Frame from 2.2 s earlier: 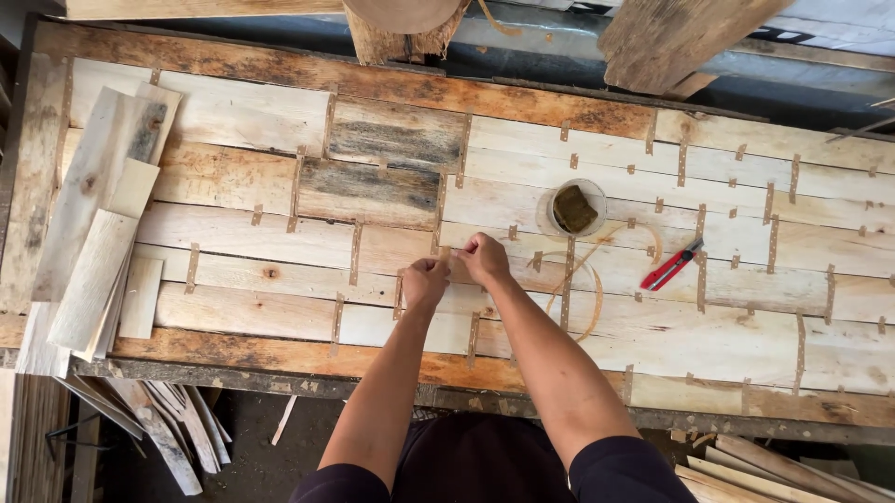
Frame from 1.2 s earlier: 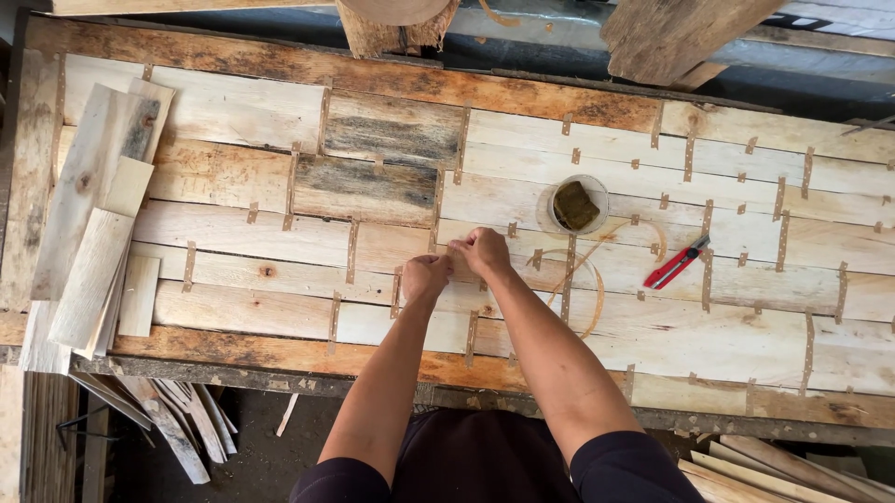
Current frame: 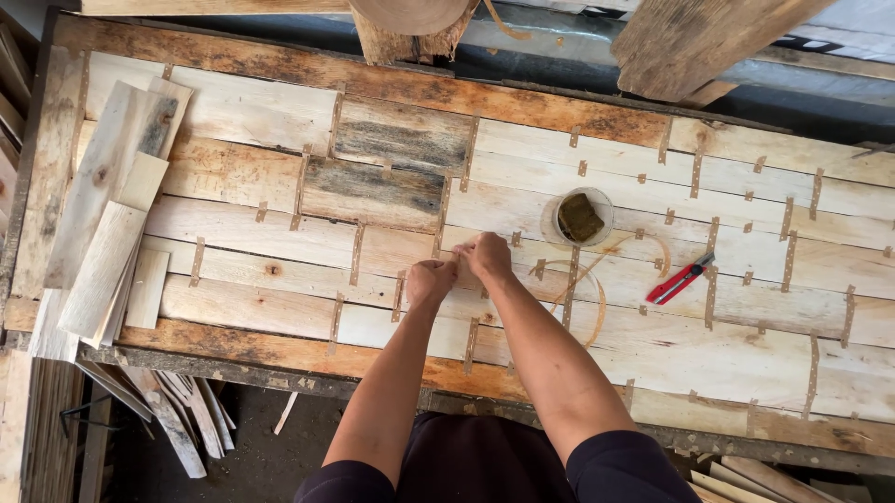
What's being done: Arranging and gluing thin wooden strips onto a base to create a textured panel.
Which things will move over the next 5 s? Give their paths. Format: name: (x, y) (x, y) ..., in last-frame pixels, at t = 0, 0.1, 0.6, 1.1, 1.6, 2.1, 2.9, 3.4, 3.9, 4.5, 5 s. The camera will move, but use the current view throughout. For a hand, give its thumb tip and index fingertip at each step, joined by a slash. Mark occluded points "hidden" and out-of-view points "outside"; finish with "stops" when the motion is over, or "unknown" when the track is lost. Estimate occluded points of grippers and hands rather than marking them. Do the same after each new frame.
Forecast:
left hand: (455, 264)/(453, 280) (454, 265)/(452, 277) (455, 257)/(452, 277) (458, 260)/(451, 271) (461, 264)/(455, 273) (458, 272)/(453, 275) (441, 274)/(440, 275) (444, 290)/(448, 284) (472, 312)/(476, 304) (512, 283)/(507, 286) (527, 294)/(522, 287)
right hand: (453, 247)/(463, 250) (453, 246)/(467, 255) (449, 254)/(468, 257) (449, 256)/(465, 256) (451, 255)/(463, 254) (452, 258)/(467, 255) (451, 246)/(460, 249) (466, 271)/(461, 263) (483, 310)/(486, 308) (568, 270)/(576, 265) (617, 245)/(648, 222)

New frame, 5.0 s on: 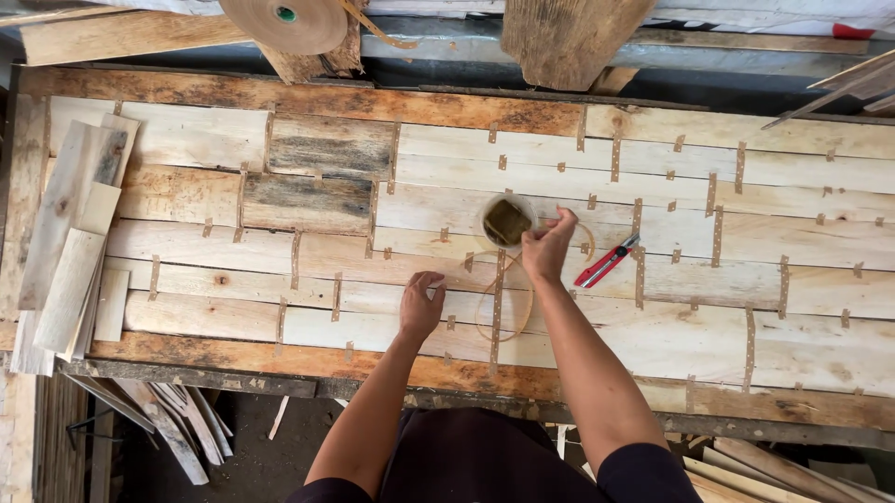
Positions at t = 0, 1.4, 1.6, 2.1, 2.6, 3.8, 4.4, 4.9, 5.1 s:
clear plastic cup with sponge: (508, 221) (527, 232) (528, 232) (530, 232) (528, 226) (509, 229) stops
left hand: (443, 285)/(440, 280) (453, 285)/(448, 277) (453, 286)/(448, 277) (454, 286)/(449, 278) (448, 287)/(444, 277) (316, 270)/(322, 251) (312, 265)/(317, 239) stops
right hand: (527, 232)/(554, 207) (530, 233)/(532, 231) (530, 232)/(535, 226) (531, 230)/(536, 227) (525, 225)/(532, 224) (347, 273)/(354, 271) (326, 244)/(331, 241) (323, 229)/(328, 227) (324, 232)/(330, 228)

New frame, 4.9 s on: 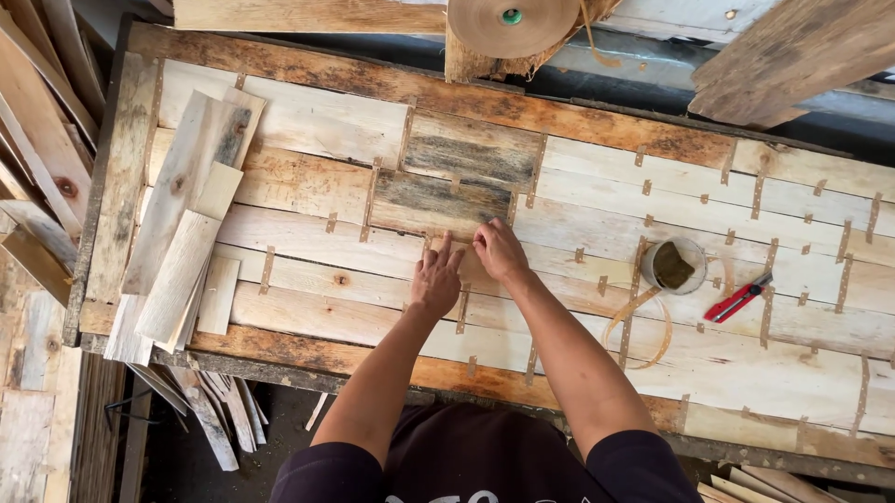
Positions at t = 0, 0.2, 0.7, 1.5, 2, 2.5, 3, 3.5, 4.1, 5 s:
right hand: (474, 244)/(479, 242) (472, 246)/(478, 242) (469, 243)/(475, 239) (469, 241)/(475, 237) (468, 242)/(476, 238) (471, 240)/(483, 220) (465, 238)/(487, 239) (466, 237)/(489, 235) stops

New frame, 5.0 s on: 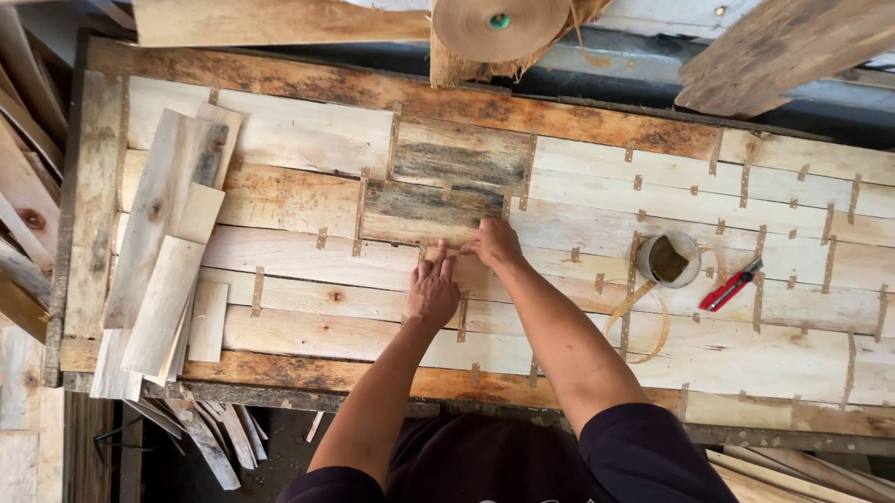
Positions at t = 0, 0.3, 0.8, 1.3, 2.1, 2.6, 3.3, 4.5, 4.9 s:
left hand: (454, 290)/(451, 259) (454, 289)/(450, 258) (455, 289)/(450, 258) (454, 287)/(449, 255) (456, 290)/(449, 256) (457, 289)/(451, 258) (454, 289)/(452, 259) (482, 300)/(469, 272) (569, 327)/(567, 306)
right hand: (461, 250)/(483, 238) (459, 252)/(482, 243) (458, 247)/(484, 241) (455, 256)/(482, 234) (457, 262)/(482, 237) (464, 250)/(483, 238) (512, 248)/(524, 259) (612, 299)/(606, 279) (615, 306)/(618, 302)

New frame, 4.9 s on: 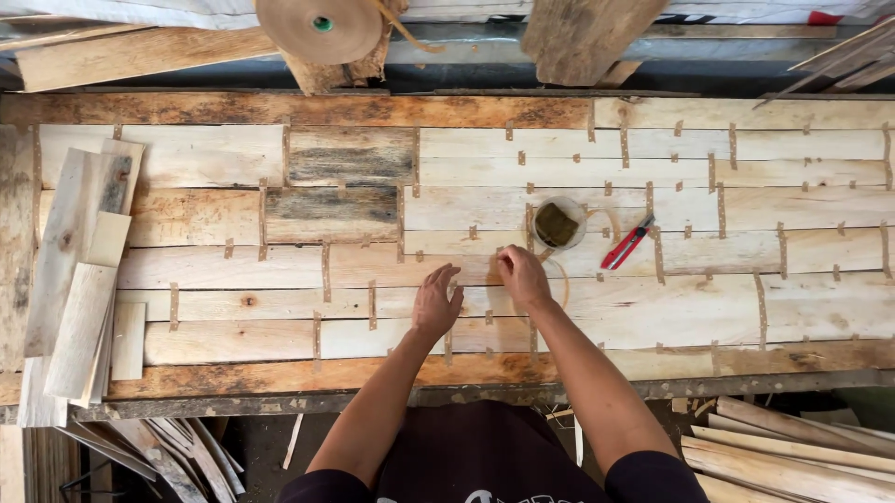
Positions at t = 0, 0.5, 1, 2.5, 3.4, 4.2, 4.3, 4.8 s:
long brown paper tape strip: (545, 257) (520, 263) (518, 268) (525, 261) stops
left hand: (459, 288)/(456, 270) (519, 277)/(512, 271) (528, 277)/(521, 283) (515, 305)/(507, 301) (520, 300)/(513, 301) (515, 299)/(518, 295) (527, 300)/(521, 291) (536, 280)/(529, 272)
right hand: (500, 262)/(502, 258) (523, 265)/(522, 265) (531, 272)/(531, 264) (519, 301)/(519, 298) (520, 296)/(523, 300) (534, 286)/(529, 284) (537, 282)/(530, 272) (536, 269)/(528, 262)

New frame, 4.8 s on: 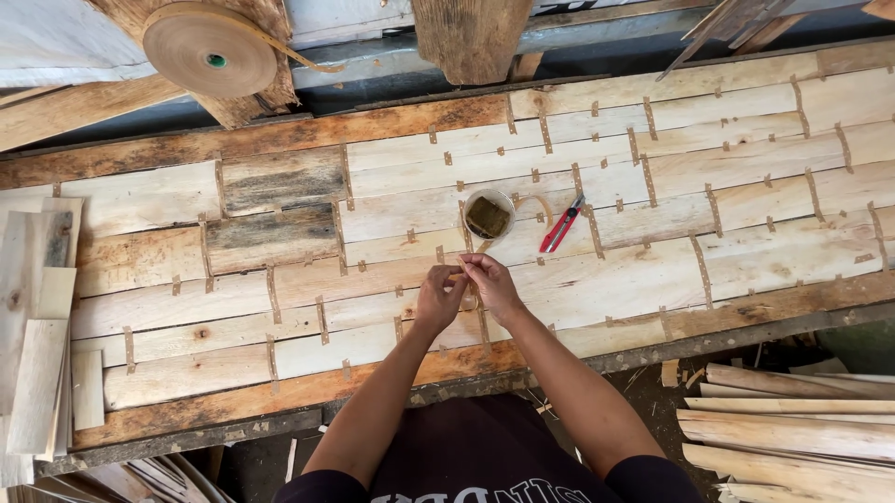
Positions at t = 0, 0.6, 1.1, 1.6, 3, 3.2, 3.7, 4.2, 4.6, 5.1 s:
long brown paper tape strip: (475, 257) (474, 251) (469, 253) (469, 254) (469, 261) (468, 260) (465, 263) (461, 261) (451, 261) (431, 246)
left hand: (465, 275)/(461, 269) (461, 273)/(457, 278) (469, 257)/(467, 260) (470, 253)/(464, 251) (477, 216)/(466, 225) (475, 215)/(465, 224) (474, 220)/(469, 228) (469, 227)/(461, 237) (419, 216)/(420, 222) (389, 199)/(396, 208)
right hand: (468, 265)/(460, 259) (460, 266)/(460, 261) (475, 246)/(477, 231) (478, 237)/(479, 236) (471, 212)/(500, 194) (471, 211)/(501, 194) (473, 207)/(504, 196) (486, 201)/(504, 208) (482, 176)/(492, 172) (421, 173)/(422, 168)

